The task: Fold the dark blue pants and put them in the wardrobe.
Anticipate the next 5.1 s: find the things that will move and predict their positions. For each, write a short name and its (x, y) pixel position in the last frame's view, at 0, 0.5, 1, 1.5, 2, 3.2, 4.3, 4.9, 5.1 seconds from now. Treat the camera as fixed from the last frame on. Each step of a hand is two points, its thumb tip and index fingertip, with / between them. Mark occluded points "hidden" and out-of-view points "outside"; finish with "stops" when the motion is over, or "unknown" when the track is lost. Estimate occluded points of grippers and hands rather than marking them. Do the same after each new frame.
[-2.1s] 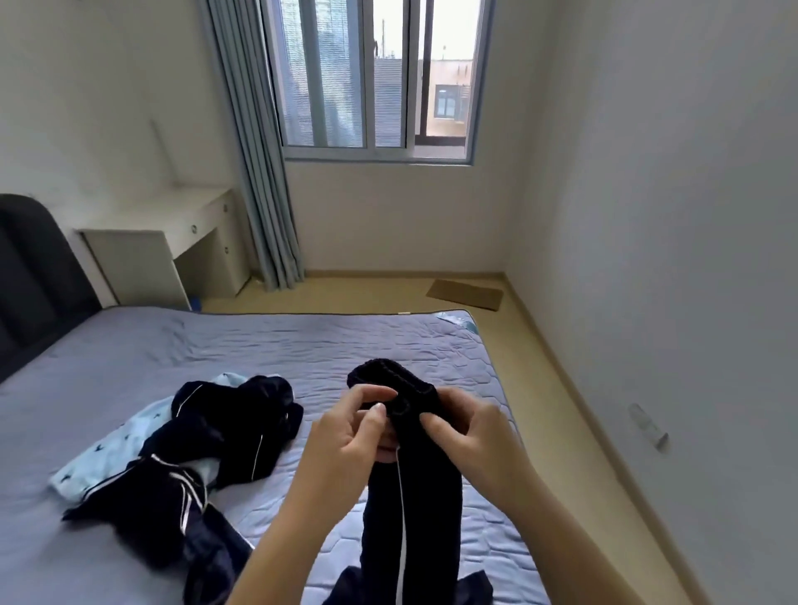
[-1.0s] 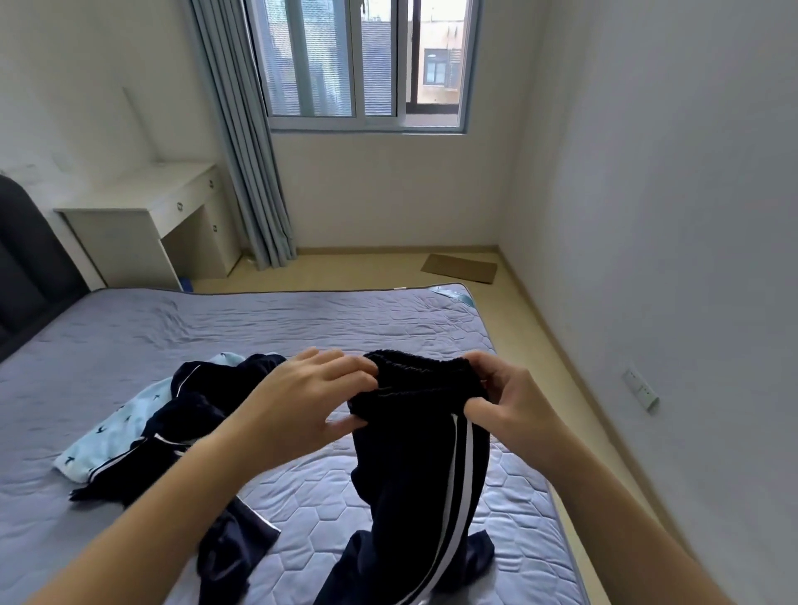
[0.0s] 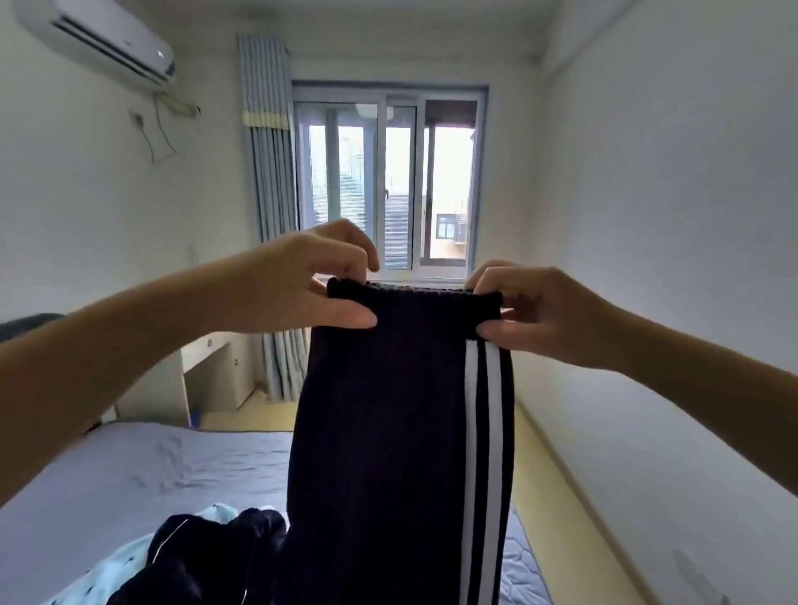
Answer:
dark blue pants with white side stripes: (399, 468) (396, 405) (383, 388) outside outside outside outside outside outside
left hand: (381, 327)/(354, 313) (385, 291)/(377, 289) (379, 284)/(371, 267) outside outside outside outside outside outside
right hand: (479, 335)/(470, 324) (438, 286)/(420, 283) (431, 278)/(422, 266) outside outside outside outside outside outside

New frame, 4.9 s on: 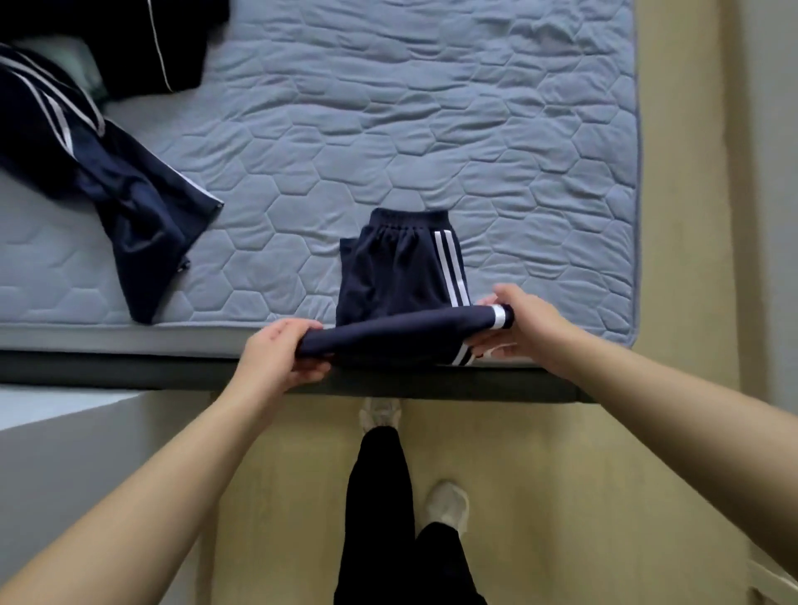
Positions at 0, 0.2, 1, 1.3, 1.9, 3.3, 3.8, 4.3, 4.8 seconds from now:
dark blue pants with white side stripes: (403, 299) (394, 271) (399, 272) (398, 277) (400, 281) (388, 283) (379, 275) (384, 279) (383, 288)
left hand: (306, 327)/(324, 327) (316, 221)/(331, 222) (365, 237)/(350, 229) (368, 247)/(354, 238) (369, 257)/(361, 251) (342, 259)/(336, 257) (338, 252)/(310, 245) (408, 207)/(403, 203) (418, 256)/(437, 250)
right hand: (488, 296)/(467, 315) (472, 194)/(456, 208) (431, 229)/(441, 232) (432, 238)/(438, 233) (431, 249)/(436, 239) (420, 247)/(421, 235) (438, 266)/(441, 259) (452, 295)/(453, 324) (437, 319)/(443, 319)

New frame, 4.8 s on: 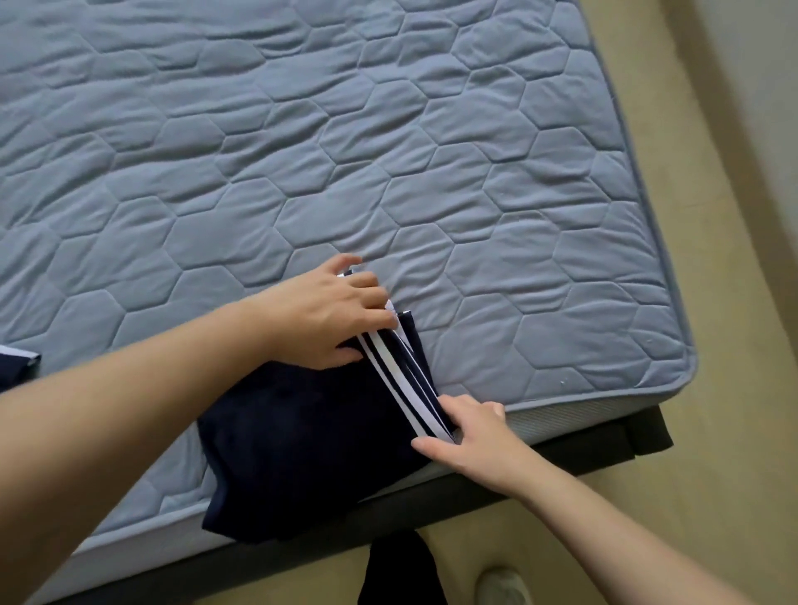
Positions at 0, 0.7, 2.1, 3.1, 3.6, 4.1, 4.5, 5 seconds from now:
dark blue pants with white side stripes: (318, 418) (315, 409) (226, 527) hidden hidden hidden hidden hidden
left hand: (355, 352)/(382, 331) (359, 330)/(359, 304) outside/(53, 569) unknown
right hand: (414, 434)/(424, 420) (428, 452)/(430, 427) (342, 361)/(330, 348) unknown

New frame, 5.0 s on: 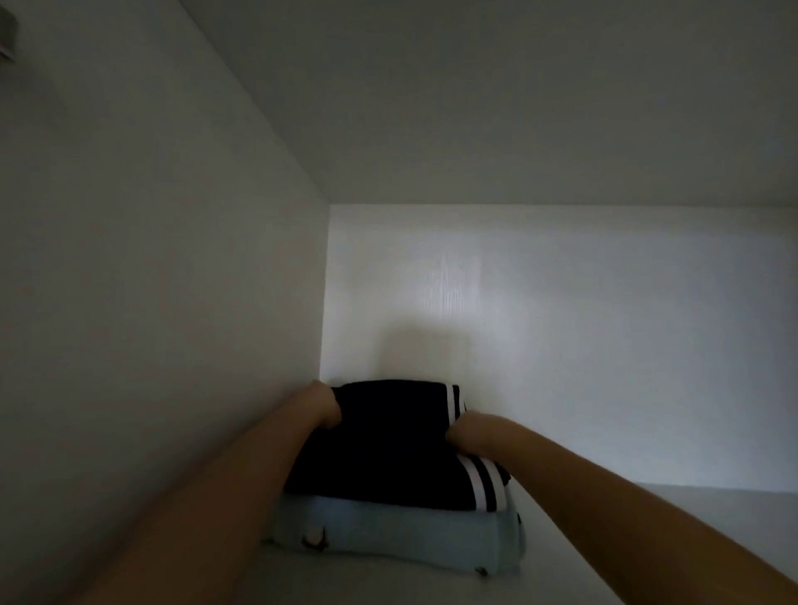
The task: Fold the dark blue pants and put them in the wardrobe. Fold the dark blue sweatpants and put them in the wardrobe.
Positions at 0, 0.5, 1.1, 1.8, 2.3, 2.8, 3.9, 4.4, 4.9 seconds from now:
left hand: (337, 405)/(323, 391) (379, 420)/(367, 393) unknown
right hand: (451, 427)/(461, 418) (415, 431)/(423, 405) unknown

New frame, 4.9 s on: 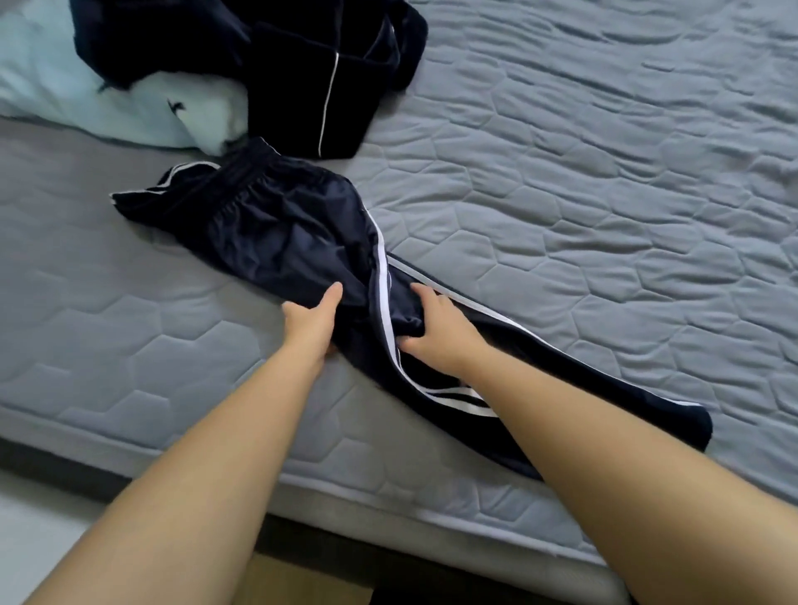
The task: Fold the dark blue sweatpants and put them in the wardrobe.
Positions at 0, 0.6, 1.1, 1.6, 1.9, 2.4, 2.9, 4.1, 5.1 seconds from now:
dark blue sweatpants with white side stripes: (368, 293) (465, 398) (442, 397) (550, 432) hidden hidden hidden hidden hidden
left hand: (338, 285)/(312, 302) (367, 388)/(354, 394) (294, 301)/(311, 291) (311, 251)/(329, 261) unknown
right hand: (398, 338)/(411, 289) (482, 423)/(490, 411) (402, 297)/(381, 273) (614, 282)/(610, 282) unknown

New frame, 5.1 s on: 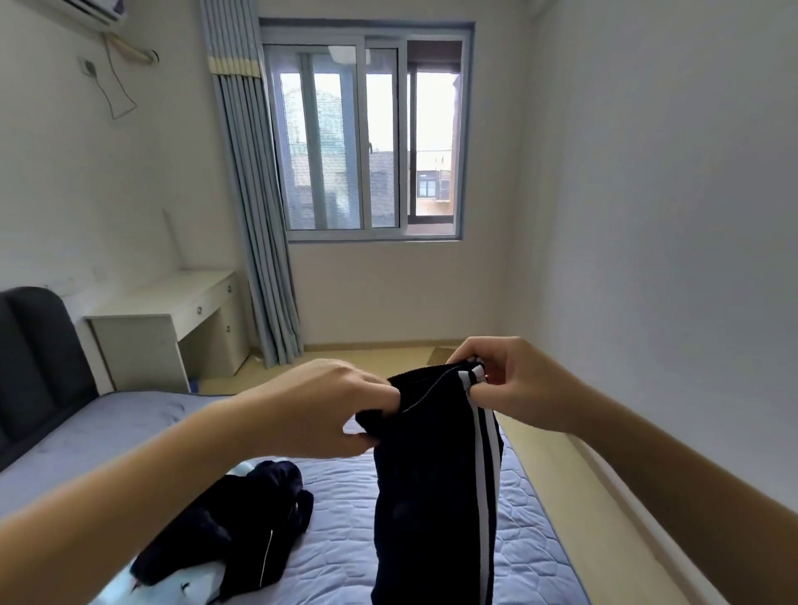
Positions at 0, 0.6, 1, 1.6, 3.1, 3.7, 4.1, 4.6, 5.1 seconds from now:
dark blue sweatpants with white side stripes: (436, 499) (406, 453) (387, 441) (382, 432) (412, 247) (401, 319) (377, 299) (393, 499) outside
left hand: (379, 434)/(377, 421) (361, 369)/(357, 361) (350, 361)/(330, 351) (340, 347)/(323, 340) (339, 80)/(318, 62) (376, 234)/(375, 230) (358, 174)/(355, 168) (364, 486)/(366, 478) outside
right hand: (468, 390)/(446, 382) (462, 366)/(439, 362) (451, 364)/(432, 361) (445, 358)/(410, 346) (471, 80)/(471, 42) (431, 243)/(426, 233) (421, 179)/(414, 172) (432, 491)/(430, 478) outside

